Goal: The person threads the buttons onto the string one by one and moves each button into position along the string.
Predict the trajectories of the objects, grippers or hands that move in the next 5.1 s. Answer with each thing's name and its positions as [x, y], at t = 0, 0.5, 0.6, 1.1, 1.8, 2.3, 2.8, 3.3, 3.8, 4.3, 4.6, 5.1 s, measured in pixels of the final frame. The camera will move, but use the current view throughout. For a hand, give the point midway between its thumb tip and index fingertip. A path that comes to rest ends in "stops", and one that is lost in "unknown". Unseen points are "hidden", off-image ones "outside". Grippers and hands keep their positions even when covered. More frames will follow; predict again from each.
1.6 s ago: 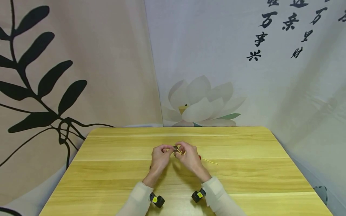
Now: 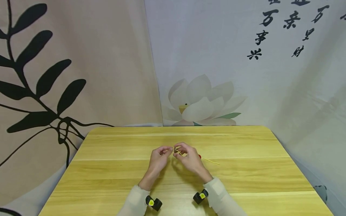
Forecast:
dark brown button: [175, 150] [175, 150] [175, 150] [176, 150] [176, 151] [177, 151] [178, 151] [179, 151] [181, 152] [182, 153] [183, 155] [184, 157]
right hand: [170, 151] [170, 151] [170, 151] [172, 151] [172, 152] [173, 152] [174, 152] [175, 151] [177, 153] [179, 154] [180, 155] [181, 157]

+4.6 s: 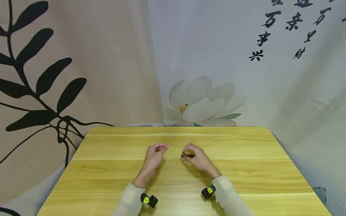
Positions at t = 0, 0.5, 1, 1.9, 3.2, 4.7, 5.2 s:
yellow string: [180, 152] [180, 153] [181, 154] [180, 154] [179, 152] [190, 154] [191, 155]
left hand: [165, 147] [165, 147] [165, 148] [166, 149] [166, 149] [150, 163] [150, 164]
right hand: [180, 155] [181, 158] [182, 159] [182, 157] [170, 151] [179, 149] [182, 150]

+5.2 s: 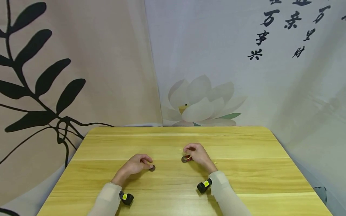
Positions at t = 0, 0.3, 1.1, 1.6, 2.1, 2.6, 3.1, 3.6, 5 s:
dark brown button: [152, 168] [152, 168] [152, 167] [152, 162] [156, 157] [157, 153] [160, 152] [163, 149] [169, 150]
left hand: [149, 164] [150, 165] [149, 166] [149, 162] [151, 157] [153, 154] [155, 152] [158, 151] [164, 150]
right hand: [181, 150] [182, 150] [182, 150] [182, 148] [180, 148] [176, 148] [174, 149] [173, 149] [171, 153]

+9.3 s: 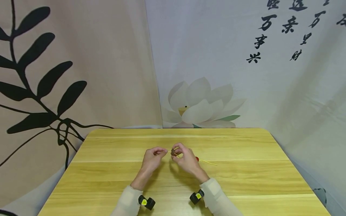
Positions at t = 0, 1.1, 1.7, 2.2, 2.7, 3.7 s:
dark brown button: [173, 152] [174, 154] [176, 157] [177, 159] stops
yellow string: [179, 157] [177, 155] [173, 157] [173, 159] stops
left hand: [163, 151] [154, 152] [153, 153] [152, 155] stops
right hand: [169, 153] [170, 155] [171, 158] [173, 160] stops

